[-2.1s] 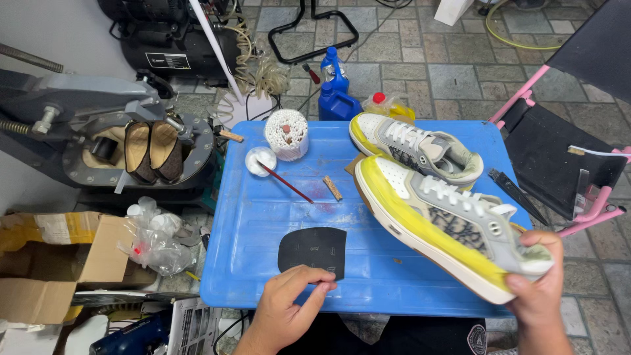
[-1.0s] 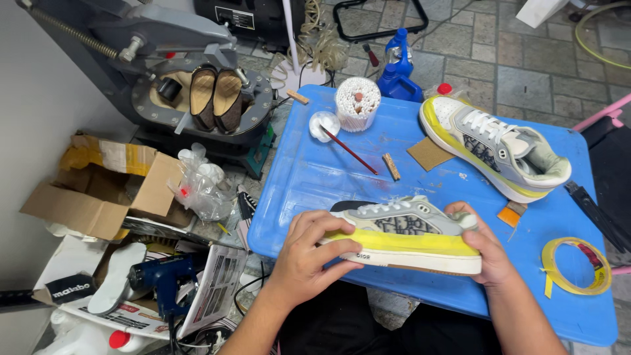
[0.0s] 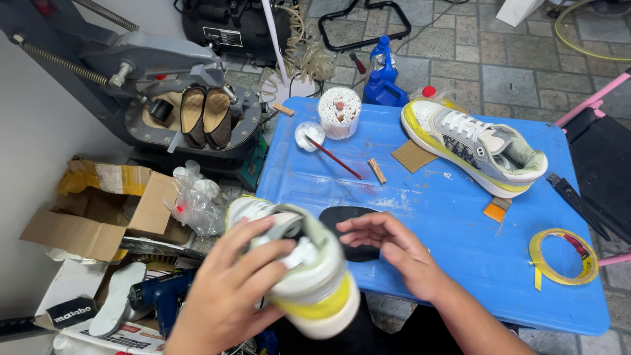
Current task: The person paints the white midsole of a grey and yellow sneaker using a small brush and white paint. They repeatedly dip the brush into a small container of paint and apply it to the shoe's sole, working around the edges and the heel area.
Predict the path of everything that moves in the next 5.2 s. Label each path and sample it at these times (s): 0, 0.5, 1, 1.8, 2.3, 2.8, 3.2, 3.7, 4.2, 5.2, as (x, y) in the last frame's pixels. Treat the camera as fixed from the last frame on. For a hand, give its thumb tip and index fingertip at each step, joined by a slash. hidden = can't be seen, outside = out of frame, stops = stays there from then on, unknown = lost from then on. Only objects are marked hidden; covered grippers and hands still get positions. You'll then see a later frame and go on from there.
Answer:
grey and yellow sneaker: (291, 261) (304, 271) (328, 236) (278, 236) (287, 226) (324, 237) (361, 243) stops
thin red-handled paintbrush: (334, 158) (334, 158) (334, 158) (334, 158) (337, 152) (338, 153) (338, 153) (338, 151) (359, 149) (385, 143)
small cup of white paint: (310, 136) (310, 136) (310, 136) (310, 136) (310, 136) (310, 136) (310, 136) (311, 133) (333, 161) (361, 161)
left hand: (281, 306)/(282, 266) (313, 297)/(256, 228) (276, 265)/(248, 216) (226, 253)/(209, 218) (245, 235)/(223, 195) (286, 266)/(271, 205) (286, 212)/(273, 163) (316, 156)/(302, 121) (329, 183)/(333, 148) (354, 184)/(359, 147)
right hand: (387, 245)/(355, 222) (405, 235)/(372, 218) (418, 235)/(402, 198) (357, 181)/(344, 151) (337, 177)/(344, 151) (362, 172)/(356, 148) (374, 183)/(369, 156) (337, 162)/(332, 147) (357, 146)/(356, 152) (380, 141)/(388, 154)

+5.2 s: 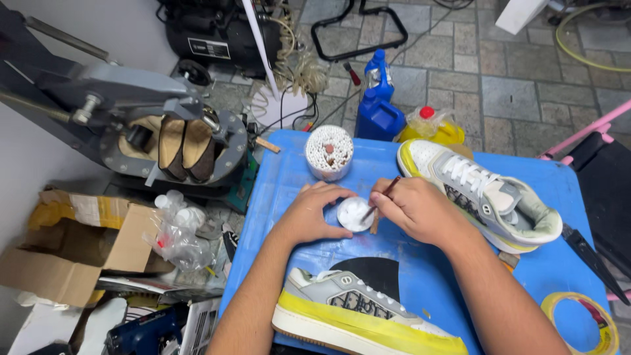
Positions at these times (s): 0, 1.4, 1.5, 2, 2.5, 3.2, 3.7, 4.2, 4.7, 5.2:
thin red-handled paintbrush: (381, 198) (386, 199) (382, 192) (380, 194) (394, 192) (370, 199) (377, 190) (387, 186) (377, 192) (381, 194)
right hand: (374, 201)/(384, 212) (383, 201)/(382, 205) (379, 194)/(378, 194) (377, 197)/(376, 202) (391, 195)/(392, 203) (365, 202)/(376, 213) (375, 192)/(376, 196) (390, 182)/(386, 192) (373, 194)/(378, 200) (381, 193)/(385, 194)

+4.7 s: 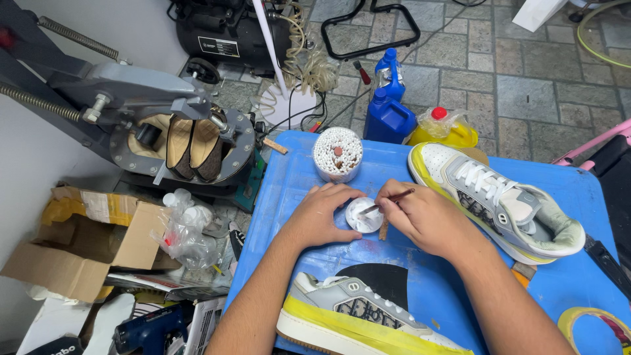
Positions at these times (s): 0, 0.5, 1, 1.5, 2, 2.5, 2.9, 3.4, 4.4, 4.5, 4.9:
small cup of white paint: (364, 215) (363, 215) (355, 232) (355, 232) (355, 232) (355, 232) (350, 229) (348, 223) stops
left hand: (357, 239)/(363, 197) (357, 242)/(361, 197) (320, 254)/(339, 236) outside/(357, 353) outside/(304, 330) (341, 257)/(344, 201) (356, 253)/(356, 205) (351, 247)/(351, 201) stops
right hand: (384, 204)/(389, 210) (393, 203)/(397, 203) (382, 209)/(388, 210) (387, 209)/(389, 208) (392, 205)/(391, 210) (386, 212)/(387, 215) (381, 215)/(375, 207) (389, 189)/(387, 191) (390, 199)/(384, 209) (387, 199)/(384, 203) (377, 206)/(378, 216)

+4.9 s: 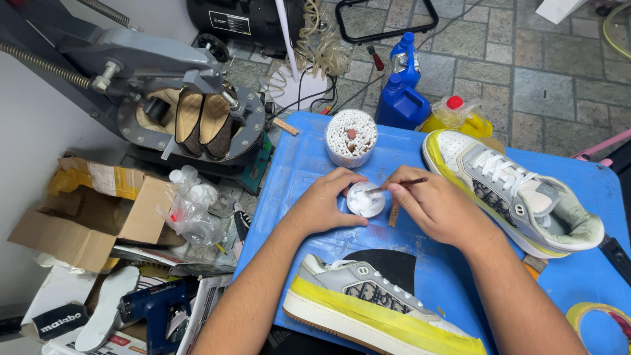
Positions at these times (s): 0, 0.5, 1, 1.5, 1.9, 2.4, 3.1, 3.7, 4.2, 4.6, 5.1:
thin red-handled paintbrush: (395, 186) (402, 183) (395, 181) (392, 182) (402, 172) (396, 182) (398, 184) (406, 176) (393, 188) (392, 188) (400, 185)
right hand: (394, 189)/(393, 200) (400, 183)/(396, 191) (391, 180)/(393, 193) (391, 182)/(392, 190) (401, 172)/(399, 182) (396, 180)/(395, 194) (398, 183)/(396, 198) (407, 171)/(406, 181) (391, 187)/(392, 199) (387, 191)/(388, 194) (396, 182)/(396, 193)

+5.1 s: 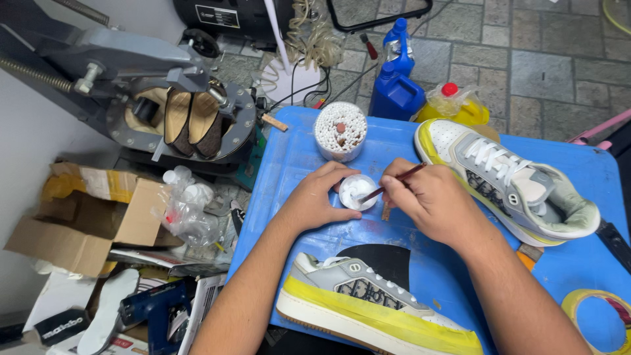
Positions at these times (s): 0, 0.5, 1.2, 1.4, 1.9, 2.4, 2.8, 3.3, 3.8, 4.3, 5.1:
thin red-handled paintbrush: (391, 183) (383, 184) (389, 180) (378, 185) (386, 183) (383, 183) (384, 180) (394, 177) (389, 184) (384, 184) (403, 174)
right hand: (387, 180)/(388, 192) (376, 187)/(376, 188) (385, 181)/(386, 183) (375, 190)/(374, 193) (381, 183)/(384, 191) (380, 189)/(379, 189) (384, 186)/(382, 183) (391, 176)/(388, 187) (388, 187)/(386, 186) (378, 188)/(380, 189) (403, 171)/(396, 181)

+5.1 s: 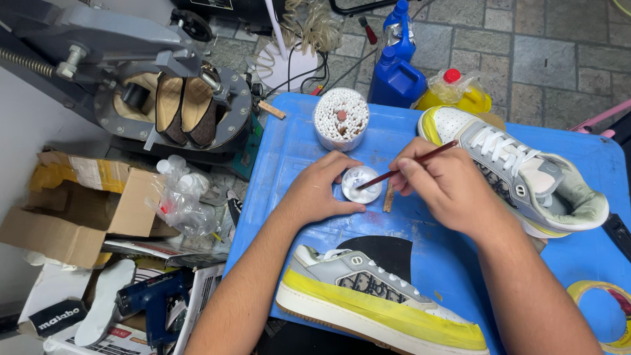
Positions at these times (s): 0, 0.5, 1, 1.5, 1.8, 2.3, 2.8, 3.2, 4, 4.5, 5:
thin red-handled paintbrush: (405, 166) (391, 164) (393, 163) (404, 166) (399, 169) (392, 173) (405, 159) (415, 149) (419, 143) (402, 147) (402, 157)
small cup of white paint: (362, 184) (362, 184) (361, 184) (361, 183) (360, 182) (361, 181) (359, 180) (358, 180) (357, 180) (338, 180) (330, 179)
left hand: (362, 213)/(360, 168) (363, 213)/(362, 166) (361, 213)/(361, 167) (361, 211)/(360, 166) (360, 211)/(359, 166) (361, 209)/(357, 154) (358, 208)/(356, 153) (358, 208)/(355, 153) (356, 208)/(354, 156) (339, 208)/(324, 154) (328, 215)/(313, 144)
right hand: (405, 162)/(397, 173) (389, 166)/(392, 178) (392, 165)/(391, 168) (402, 163)/(399, 175) (396, 168)/(402, 178) (388, 176)/(388, 175) (404, 154)/(399, 162) (415, 139)/(409, 150) (420, 133)/(414, 143) (411, 135)/(403, 144) (413, 143)/(410, 155)

